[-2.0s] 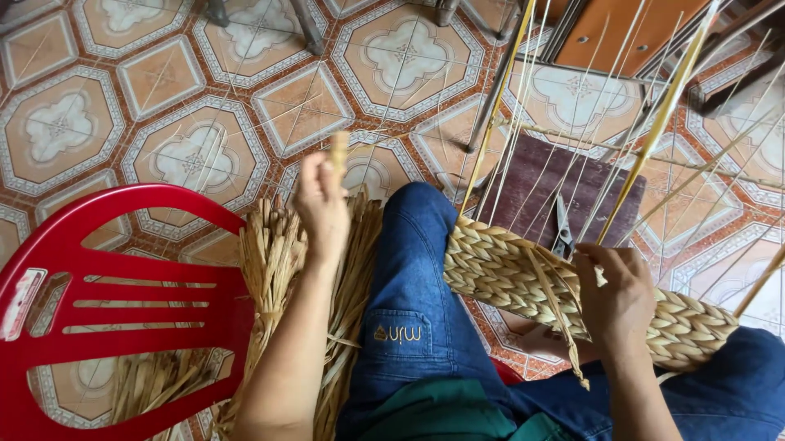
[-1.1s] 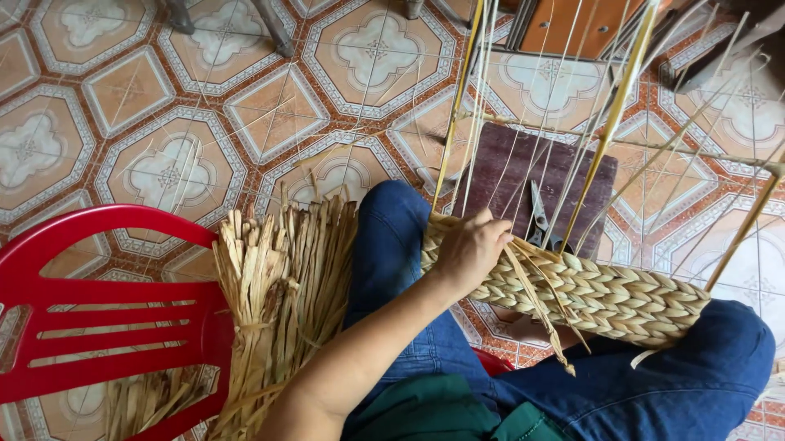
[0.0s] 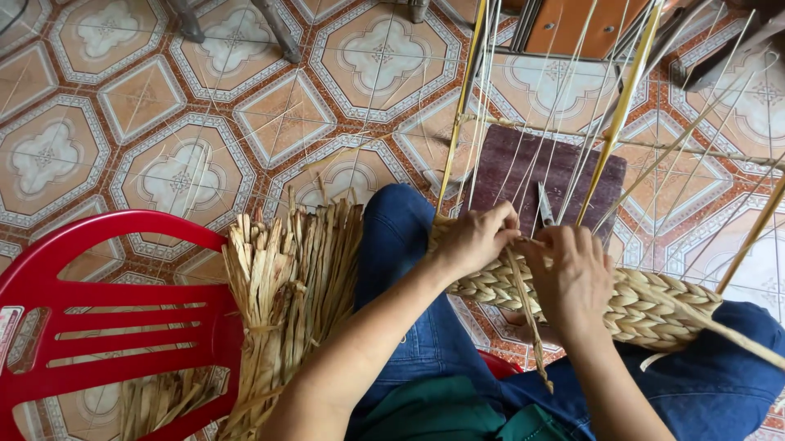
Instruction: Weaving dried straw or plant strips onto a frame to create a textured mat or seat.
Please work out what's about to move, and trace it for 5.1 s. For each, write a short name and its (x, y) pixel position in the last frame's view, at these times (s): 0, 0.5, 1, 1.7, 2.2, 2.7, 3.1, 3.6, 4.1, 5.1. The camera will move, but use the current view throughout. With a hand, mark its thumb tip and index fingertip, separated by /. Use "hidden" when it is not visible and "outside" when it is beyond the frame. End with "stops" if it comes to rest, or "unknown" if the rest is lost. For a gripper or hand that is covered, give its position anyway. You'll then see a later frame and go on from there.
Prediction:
long dried straw strip: (699, 318) (700, 329) (695, 344) (579, 334) (540, 254) (659, 209) (662, 225) (711, 370) (656, 330) (696, 362)
short dried straw strip: (530, 316) (535, 253) (597, 234) (574, 251) (561, 253) (548, 255) (568, 302) (559, 300) (544, 277) (583, 210)
left hand: (516, 231)/(511, 222) (519, 238)/(526, 241) (520, 240)/(520, 233) (536, 235)/(543, 234) (535, 229)/(535, 222) (533, 238)/(528, 238) (540, 236)/(542, 237) (550, 239)/(557, 236) (550, 231)/(545, 220) (557, 231)/(549, 234)
right hand: (520, 250)/(542, 240) (542, 261)/(537, 249) (530, 244)/(540, 222) (568, 257)/(581, 250) (540, 273)/(557, 264) (557, 244)/(561, 231) (600, 242)/(579, 240) (583, 266)/(592, 260) (550, 292)/(565, 281) (589, 241)/(583, 230)

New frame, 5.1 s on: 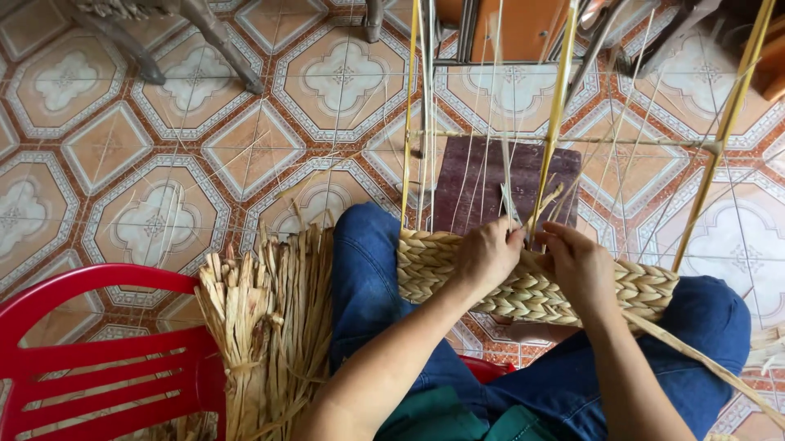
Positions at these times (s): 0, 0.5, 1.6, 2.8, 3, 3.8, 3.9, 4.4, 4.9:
long dried straw strip: (669, 339) (555, 283) (671, 227) (702, 352) (725, 389) (709, 370) (714, 390) (698, 376) (675, 345)
left hand: (523, 229)/(517, 232) (523, 241)/(528, 238) (531, 250)/(534, 248) (544, 233)/(542, 226) (552, 248)/(554, 246) (548, 235)/(558, 240) (551, 243)/(563, 245) (559, 236)/(565, 230) (317, 245)/(318, 241)
right hand: (552, 235)/(546, 224) (569, 233)/(575, 214) (556, 251)/(556, 238) (563, 289)/(584, 269) (582, 271)/(585, 257) (574, 257)/(585, 243) (575, 261)/(589, 250) (588, 257)/(593, 254) (594, 257)/(601, 262)

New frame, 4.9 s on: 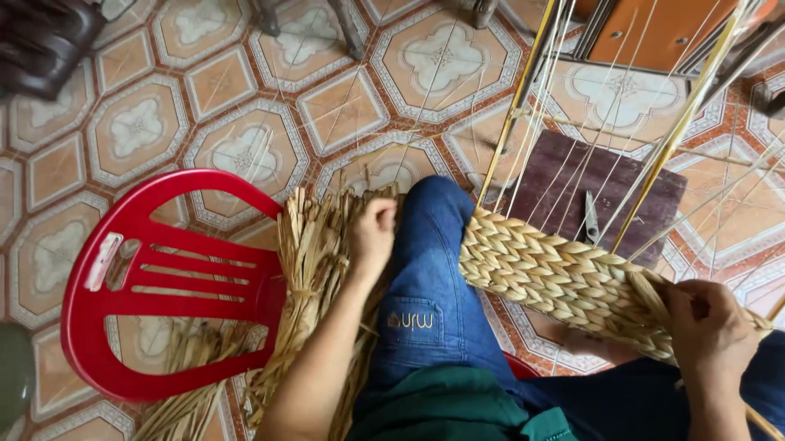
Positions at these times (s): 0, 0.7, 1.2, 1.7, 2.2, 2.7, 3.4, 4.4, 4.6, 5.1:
weaving frame with woven straw panel: (601, 292) (615, 300) (613, 292) (604, 297) (606, 294) (605, 295) (601, 298) stops
long dried straw strip: (751, 414) (765, 440) outside (730, 413) (682, 365) (637, 298) outside (647, 307) (659, 304) outside
long dried straw strip: hidden (396, 198) (473, 299) (621, 346) outside outside outside (769, 323) outside outside
left hand: (391, 208)/(393, 204) (389, 210)/(390, 206) (634, 288)/(637, 282) (648, 272)/(646, 269) (637, 281)/(639, 272) (651, 266)/(646, 261) (648, 272)/(647, 271) (671, 275)/(661, 260) (668, 287)/(677, 286) (671, 286)/(655, 281)
right hand: (677, 296)/(684, 304) (685, 308)/(694, 310) (726, 329)/(720, 313) outside (662, 288)/(667, 271) (658, 314)/(678, 306) (705, 266)/(698, 262) (644, 317)/(683, 306) (665, 315)/(682, 303) (716, 308)/(714, 298)

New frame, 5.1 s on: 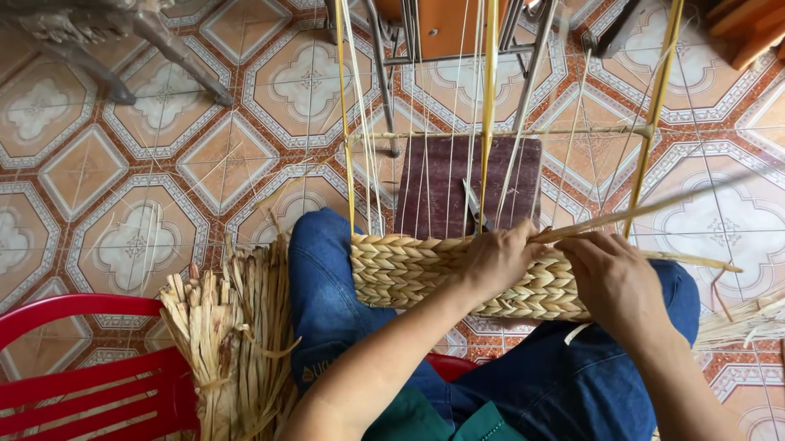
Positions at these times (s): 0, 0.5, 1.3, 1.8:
long dried straw strip: (644, 211) (655, 216) (713, 347) (717, 306)
long dried straw strip: (656, 256) (570, 294) (589, 302) hidden
left hand: (541, 242)/(529, 242) (541, 243)/(541, 238) (550, 237)/(535, 223) (558, 237)/(549, 239)
right hand: (569, 254)/(565, 245) (605, 246)/(585, 243) (576, 273)/(592, 263) (589, 250)/(594, 238)

